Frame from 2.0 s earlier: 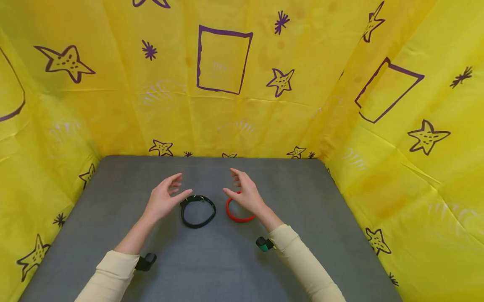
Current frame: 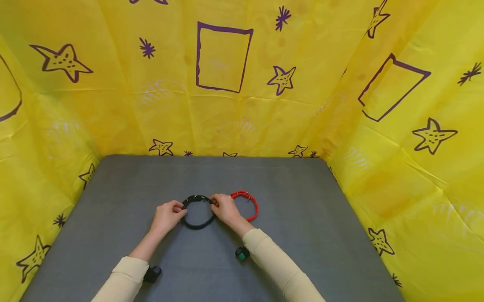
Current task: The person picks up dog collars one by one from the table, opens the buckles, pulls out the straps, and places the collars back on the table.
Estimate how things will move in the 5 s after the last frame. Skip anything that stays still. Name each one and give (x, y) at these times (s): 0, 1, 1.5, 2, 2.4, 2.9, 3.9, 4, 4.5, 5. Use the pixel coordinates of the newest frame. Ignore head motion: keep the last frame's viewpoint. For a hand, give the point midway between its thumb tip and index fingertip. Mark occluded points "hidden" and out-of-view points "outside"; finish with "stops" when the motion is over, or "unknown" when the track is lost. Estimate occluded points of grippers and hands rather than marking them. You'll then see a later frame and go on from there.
black dog collar: (198, 212) (205, 202) (208, 199) (212, 202) (213, 207) (214, 204) (214, 202) (214, 202) stops
left hand: (179, 210) (186, 200) (189, 195) (194, 200) (197, 206) (202, 204) (206, 202) (207, 201) stops
right hand: (208, 203) (216, 193) (221, 193) (225, 196) (227, 201) (220, 198) (215, 198) stops

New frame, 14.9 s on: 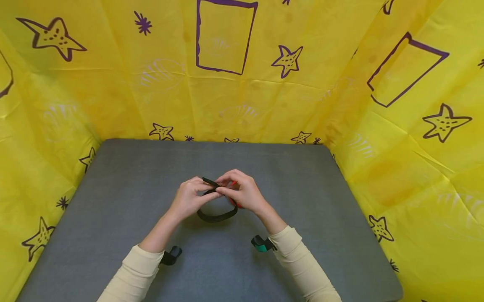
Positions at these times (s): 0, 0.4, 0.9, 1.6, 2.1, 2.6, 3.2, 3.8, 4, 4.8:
black dog collar: (216, 201) (216, 198) (214, 198) (215, 199) (217, 199) (218, 199) (218, 199) (217, 202) (217, 200) (219, 179)
left hand: (215, 194) (213, 191) (211, 191) (209, 196) (207, 195) (204, 190) (198, 188) (190, 182) (183, 179) (166, 168)
right hand: (214, 189) (216, 190) (216, 192) (217, 194) (219, 193) (225, 192) (229, 190) (240, 179) (245, 176) (259, 164)

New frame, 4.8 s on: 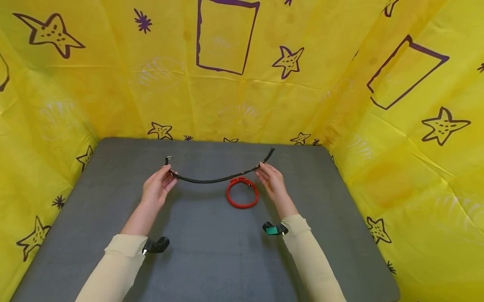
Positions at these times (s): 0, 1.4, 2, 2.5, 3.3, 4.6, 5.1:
black dog collar: (218, 180) (218, 170) (217, 175) stops
left hand: (165, 167) (169, 166) (169, 171) (169, 172) (168, 172) (203, 194) (214, 191)
right hand: (258, 165) (255, 168) (253, 171) (253, 171) (253, 175) (247, 188) (252, 187)

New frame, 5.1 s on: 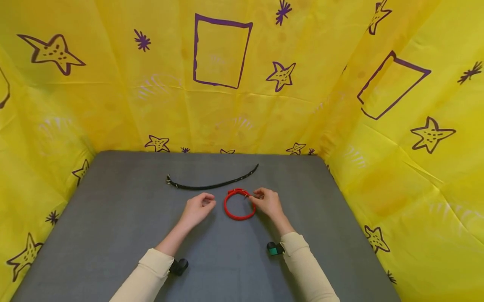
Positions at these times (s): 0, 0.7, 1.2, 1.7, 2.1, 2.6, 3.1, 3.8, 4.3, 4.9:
red dog collar: (240, 204) (240, 204) (240, 204) (236, 203) (228, 200) (221, 198) (215, 203) (211, 210) (213, 214) (213, 216)
left hand: (211, 202) (223, 203) (222, 204) (218, 203) (209, 201) (201, 196) (201, 194) (208, 204) (211, 212) (213, 215)
right hand: (249, 197) (250, 202) (250, 202) (246, 200) (240, 195) (233, 192) (228, 196) (219, 202) (215, 214) (215, 216)

